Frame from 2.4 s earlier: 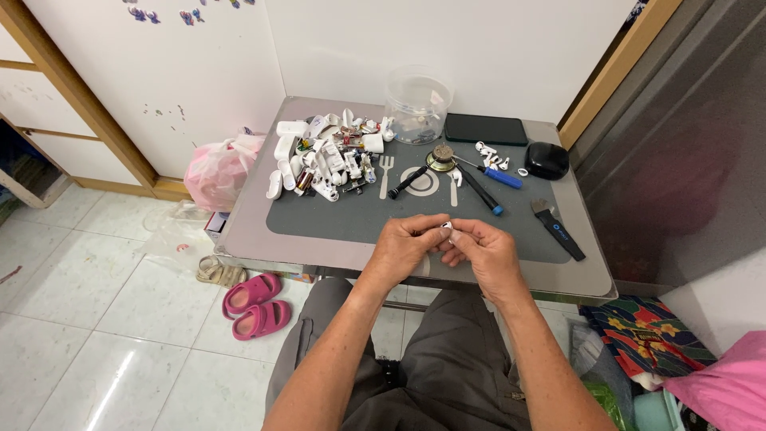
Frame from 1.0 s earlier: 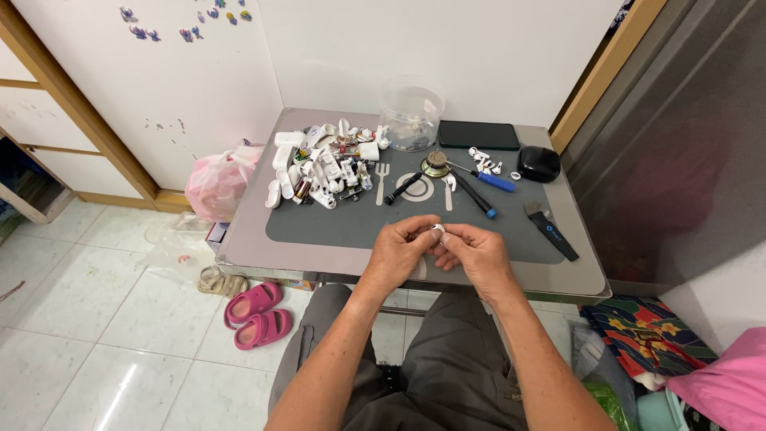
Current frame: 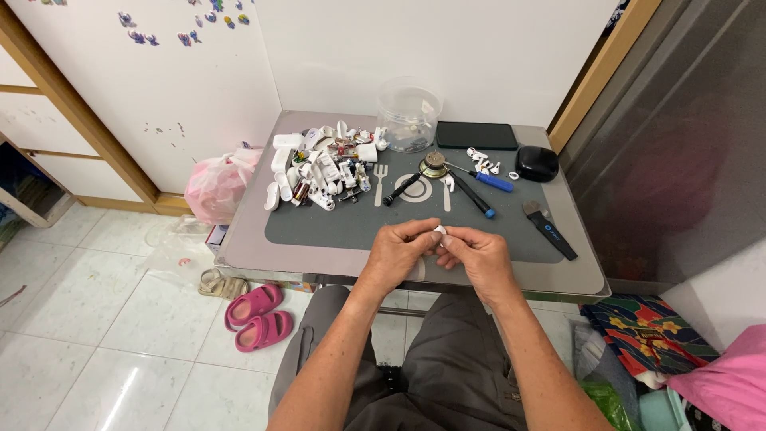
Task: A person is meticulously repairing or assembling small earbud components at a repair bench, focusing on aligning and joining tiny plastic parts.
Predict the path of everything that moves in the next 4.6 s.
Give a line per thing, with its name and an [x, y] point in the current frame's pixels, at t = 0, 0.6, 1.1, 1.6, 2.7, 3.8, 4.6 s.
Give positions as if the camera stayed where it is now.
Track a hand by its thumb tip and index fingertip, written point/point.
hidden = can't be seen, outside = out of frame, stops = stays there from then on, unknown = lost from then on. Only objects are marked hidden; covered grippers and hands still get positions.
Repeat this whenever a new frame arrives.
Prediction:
left hand: [439, 235]/[440, 217] [434, 231]/[440, 218] [437, 234]/[439, 220] [439, 238]/[439, 221] [434, 230]/[439, 223] stops

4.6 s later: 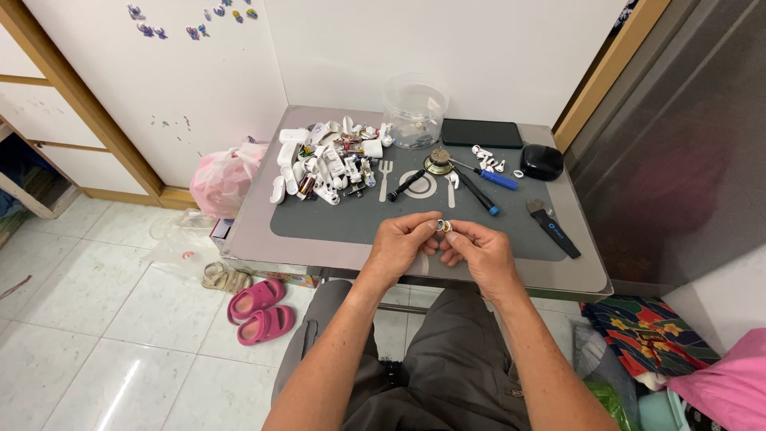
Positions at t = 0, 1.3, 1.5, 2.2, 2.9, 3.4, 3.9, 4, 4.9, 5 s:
left hand: [433, 225]/[439, 213] [444, 236]/[442, 218] [443, 236]/[440, 218] [436, 228]/[440, 217] [441, 233]/[441, 215] stops

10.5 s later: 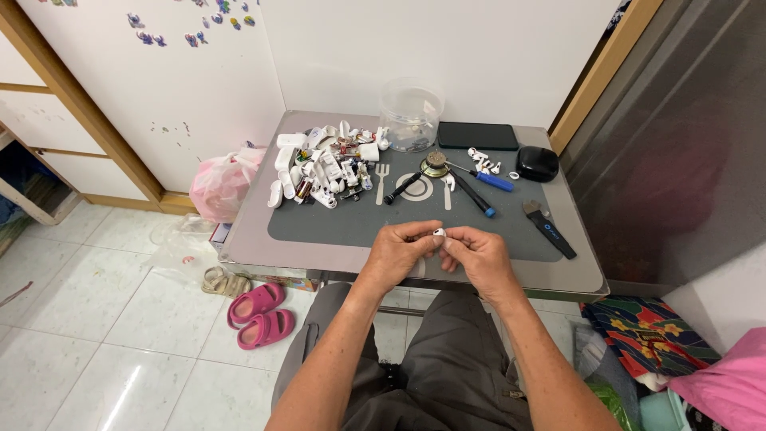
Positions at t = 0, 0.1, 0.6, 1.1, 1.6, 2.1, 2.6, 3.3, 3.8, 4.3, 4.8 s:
left hand: [441, 242]/[439, 222] [441, 242]/[438, 221] [440, 243]/[436, 223] [440, 241]/[439, 222] [438, 241]/[442, 229] [436, 238]/[437, 222] [436, 238]/[439, 222] [432, 233]/[436, 222] stops

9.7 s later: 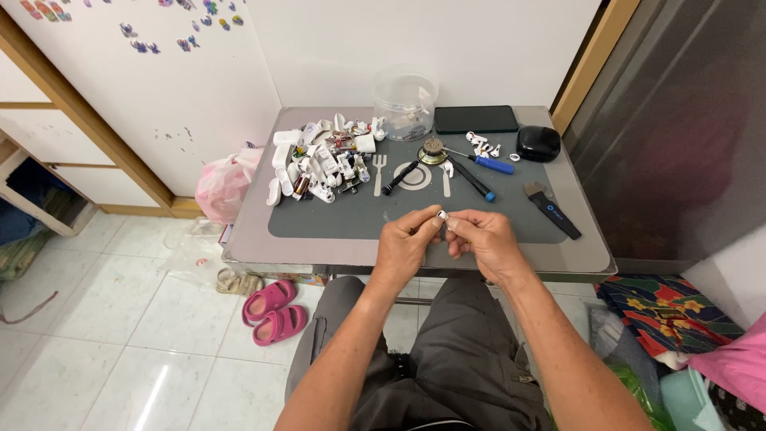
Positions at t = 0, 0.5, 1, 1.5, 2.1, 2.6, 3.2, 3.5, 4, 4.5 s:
white earbud with fitted cap: [443, 215] [443, 216] [437, 212] [440, 220] hidden hidden [438, 170] stops
open white earbud body with gold interior: [496, 151] [496, 151] [496, 151] [496, 151] [496, 151] [504, 144] [516, 134] [521, 163] [505, 198] [517, 187]
left hand: [441, 220]/[437, 206] [432, 223]/[434, 206] [439, 216]/[434, 204] [447, 228]/[444, 219] [441, 156]/[436, 162] [477, 143]/[484, 152] [521, 125]/[524, 133] [535, 154]/[533, 159] [514, 163]/[501, 164] [495, 154]/[499, 165]
right hand: [449, 222]/[443, 219] [448, 220]/[445, 210] [443, 226]/[438, 215] [447, 235]/[438, 230] [449, 232]/[439, 225] [450, 224]/[435, 221] [551, 171]/[543, 162] [529, 171]/[522, 166] [506, 204]/[500, 204] [523, 194]/[523, 181]

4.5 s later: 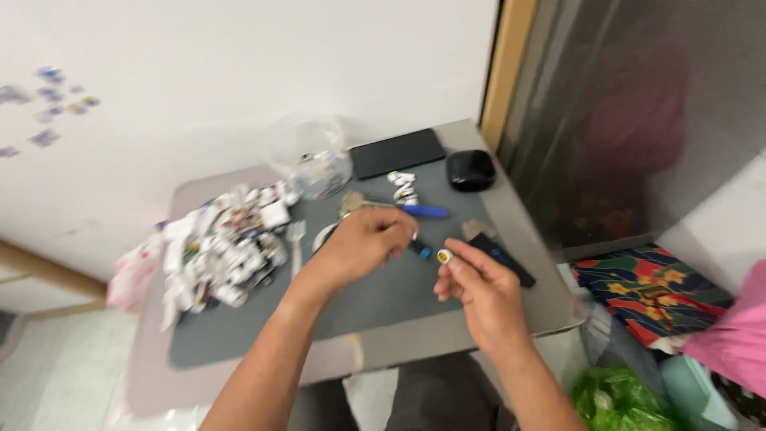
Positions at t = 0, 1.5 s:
open white earbud body with gold interior: [444, 256] [379, 281]
small round white earbud cap: [413, 236] [362, 284]
left hand: [405, 233]/[413, 243] [365, 292]/[356, 276]
right hand: [452, 265]/[450, 244] [383, 291]/[381, 271]

